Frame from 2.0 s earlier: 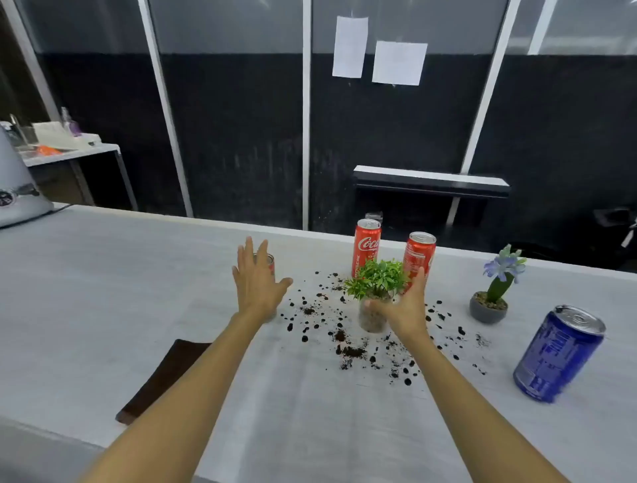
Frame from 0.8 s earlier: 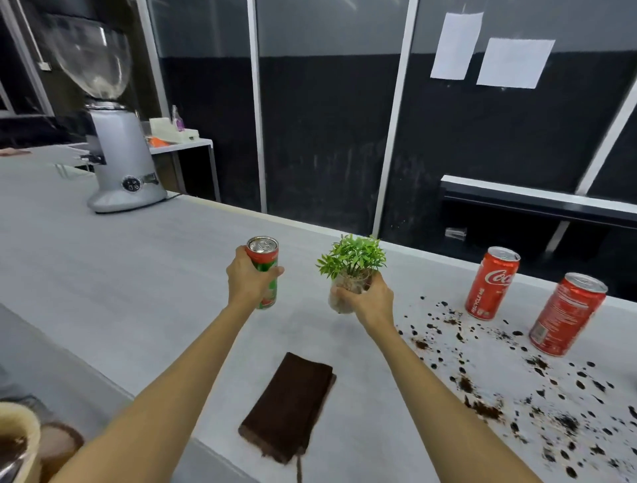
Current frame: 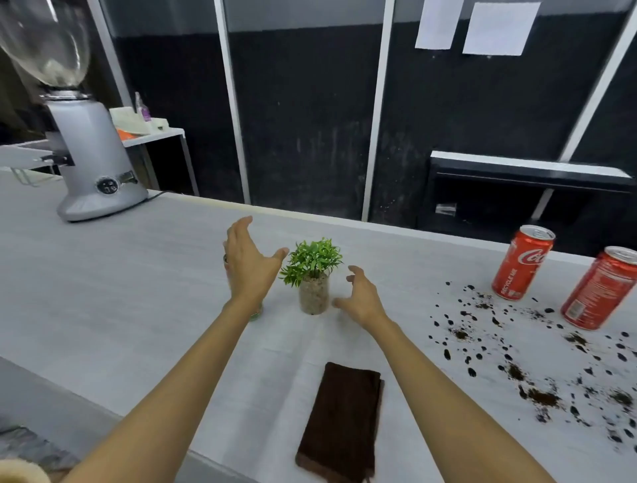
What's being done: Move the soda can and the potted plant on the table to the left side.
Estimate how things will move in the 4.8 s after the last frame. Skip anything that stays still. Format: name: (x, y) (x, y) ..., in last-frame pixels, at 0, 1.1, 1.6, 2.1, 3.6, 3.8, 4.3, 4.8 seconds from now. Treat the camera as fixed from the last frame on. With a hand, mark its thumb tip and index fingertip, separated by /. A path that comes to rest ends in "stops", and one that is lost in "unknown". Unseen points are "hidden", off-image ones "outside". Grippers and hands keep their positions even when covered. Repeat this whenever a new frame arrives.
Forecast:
red Coca-Cola can: (523, 262) (528, 263) (519, 260) (346, 285) hidden hidden hidden hidden
red Coca-Cola can: (600, 288) (598, 295) (595, 275) (414, 270) hidden hidden hidden (320, 297)
left hand: (289, 245)/(253, 217) (589, 265)/(540, 241) (574, 256)/(530, 231) (381, 281)/(336, 251) outside outside outside outside
right hand: (331, 299)/(351, 265) (624, 288)/outside (626, 270)/outside (432, 275)/(445, 257) outside outside outside outside

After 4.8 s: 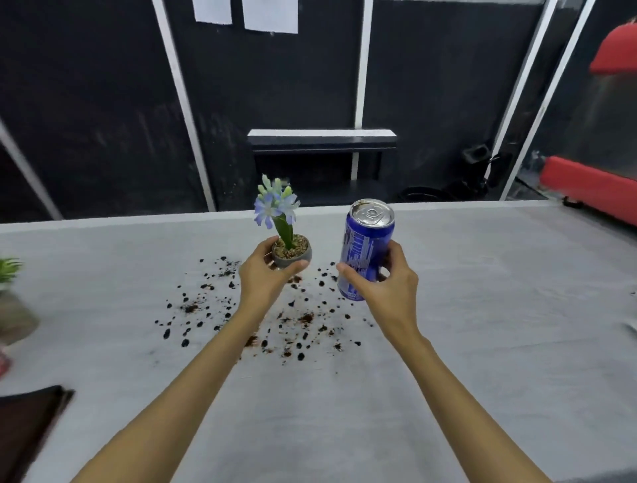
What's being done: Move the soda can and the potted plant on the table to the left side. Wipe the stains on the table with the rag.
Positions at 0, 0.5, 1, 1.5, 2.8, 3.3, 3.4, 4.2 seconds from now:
blue flower in gray pot: (284, 228) outside outside outside outside outside outside hidden
blue soda can: (365, 249) outside outside outside stops
dark brown rag: (28, 428) (28, 428) (28, 428) outside (202, 324) (123, 353) (141, 338) (155, 311)
left hand: (308, 259)/(280, 237) outside outside outside (13, 417)/(12, 378) (16, 395)/(21, 361) (19, 395)/(23, 359) (57, 342)/(60, 318)
right hand: (339, 266)/(369, 239) outside outside outside (175, 327)/(162, 305) (77, 360)/(70, 331) (103, 343)/(93, 317) (125, 309)/(115, 286)

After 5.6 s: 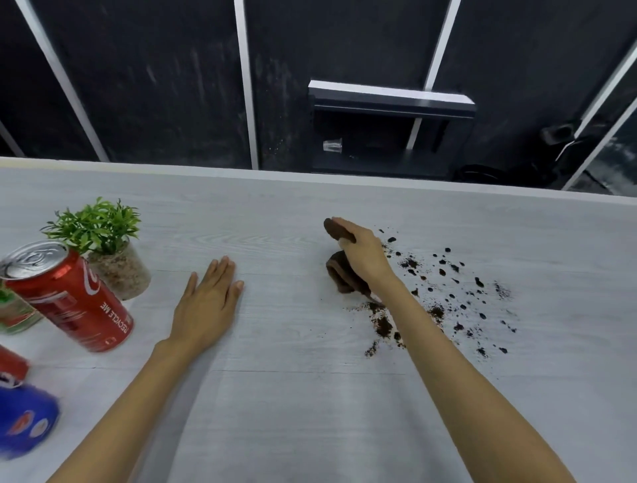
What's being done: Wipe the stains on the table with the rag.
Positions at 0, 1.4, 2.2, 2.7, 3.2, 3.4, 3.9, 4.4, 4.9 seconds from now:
dark brown rag: (344, 259) (381, 344) (567, 360) (543, 348) (445, 312) (505, 301) (442, 285) (513, 267) (405, 255)
left hand: (238, 282)/(229, 258) (262, 337)/(253, 302) (320, 320)/(306, 289) (343, 302)/(330, 274) (349, 299)/(334, 270) (347, 303)/(331, 272) (348, 303)/(332, 271) (335, 289)/(320, 262) (333, 276)/(315, 252)
right hand: (348, 239)/(334, 216) (371, 327)/(349, 296) (572, 337)/(560, 301) (525, 342)/(534, 313) (447, 311)/(435, 281) (519, 304)/(507, 270) (442, 287)/(435, 262) (526, 264)/(517, 245) (415, 249)/(397, 230)

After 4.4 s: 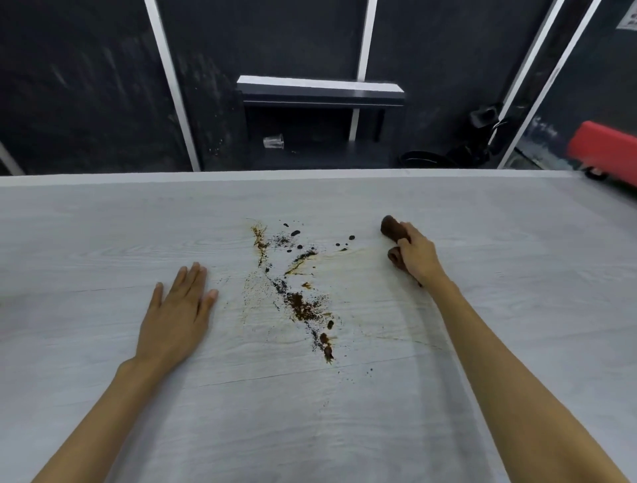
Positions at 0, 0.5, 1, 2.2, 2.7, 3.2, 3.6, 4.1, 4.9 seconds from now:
dark brown rag: (397, 243) (289, 245) (270, 216) (267, 278) (338, 275) (365, 316) (311, 311) (271, 299) (262, 293)
left hand: (211, 290)/(200, 263) (204, 277)/(192, 254) (191, 277)/(182, 252) (190, 276)/(181, 252) (203, 316)/(190, 284) (191, 322)/(186, 288) (198, 325)/(193, 292) (191, 326)/(192, 289) (189, 324)/(192, 289)
right hand: (405, 239)/(400, 222) (296, 237)/(278, 221) (274, 212)/(264, 194) (276, 276)/(243, 270) (346, 275)/(329, 250) (377, 306)/(363, 274) (297, 318)/(324, 286) (256, 291)/(272, 257) (240, 306)/(266, 251)

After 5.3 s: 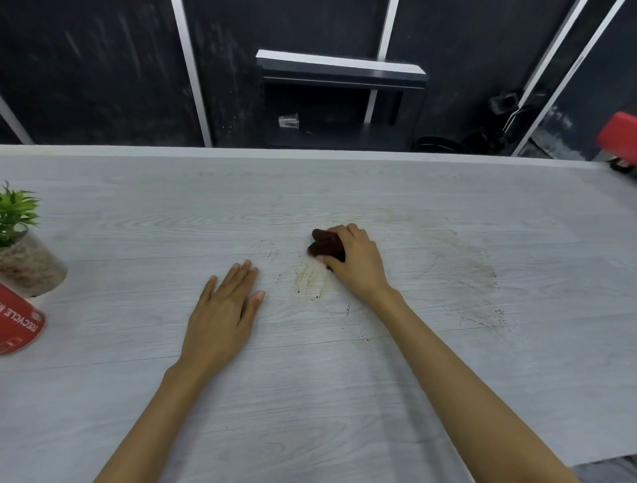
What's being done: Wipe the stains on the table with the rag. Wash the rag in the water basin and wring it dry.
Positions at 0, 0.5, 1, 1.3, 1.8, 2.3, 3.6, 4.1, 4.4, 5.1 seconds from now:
dark brown rag: (328, 247) (345, 249) (345, 222) (289, 258) (322, 248) (374, 265) outside outside outside outside
left hand: (260, 293)/(254, 262) (258, 296)/(252, 263) (263, 293)/(257, 262) (257, 294)/(251, 261) (258, 295)/(249, 260) (259, 294)/(250, 262) outside unknown
right hand: (318, 253)/(327, 229) (336, 246)/(363, 229) (341, 225)/(337, 214) (285, 267)/(278, 256) (311, 261)/(309, 249) (363, 277)/(358, 264) outside outside outside outside

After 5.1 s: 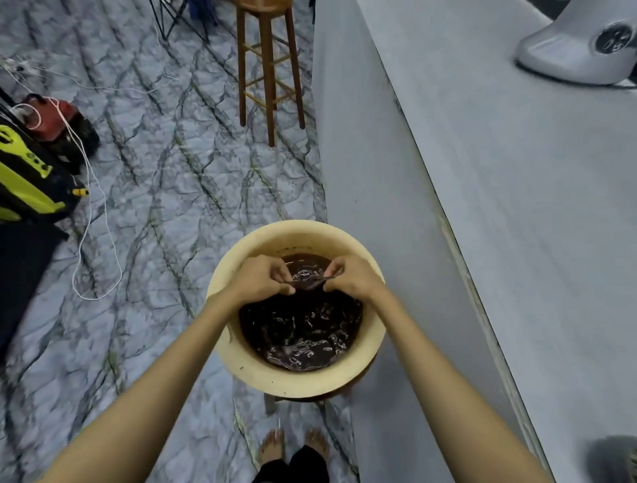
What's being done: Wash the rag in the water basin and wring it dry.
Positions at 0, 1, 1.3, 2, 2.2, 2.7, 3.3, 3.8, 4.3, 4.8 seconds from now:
dark brown rag: (308, 282) (300, 304) (299, 301) (323, 285) (313, 279) (295, 265) (286, 274) (289, 273) (308, 266) (377, 377)
left hand: (295, 292)/(290, 283) (282, 308)/(287, 301) (276, 312)/(286, 296) (309, 272)/(336, 254) (302, 257)/(327, 250) (283, 278)/(277, 281) (314, 277)/(288, 279) (289, 254)/(304, 271) (304, 264)/(301, 263) (368, 390)/(384, 354)
right hand: (323, 286)/(324, 280) (319, 312)/(314, 294) (304, 311)/(311, 300) (323, 282)/(282, 283) (298, 301)/(271, 292) (310, 268)/(310, 272) (297, 240)/(289, 240) (306, 280)/(300, 254) (312, 253)/(312, 239) (402, 364)/(425, 339)

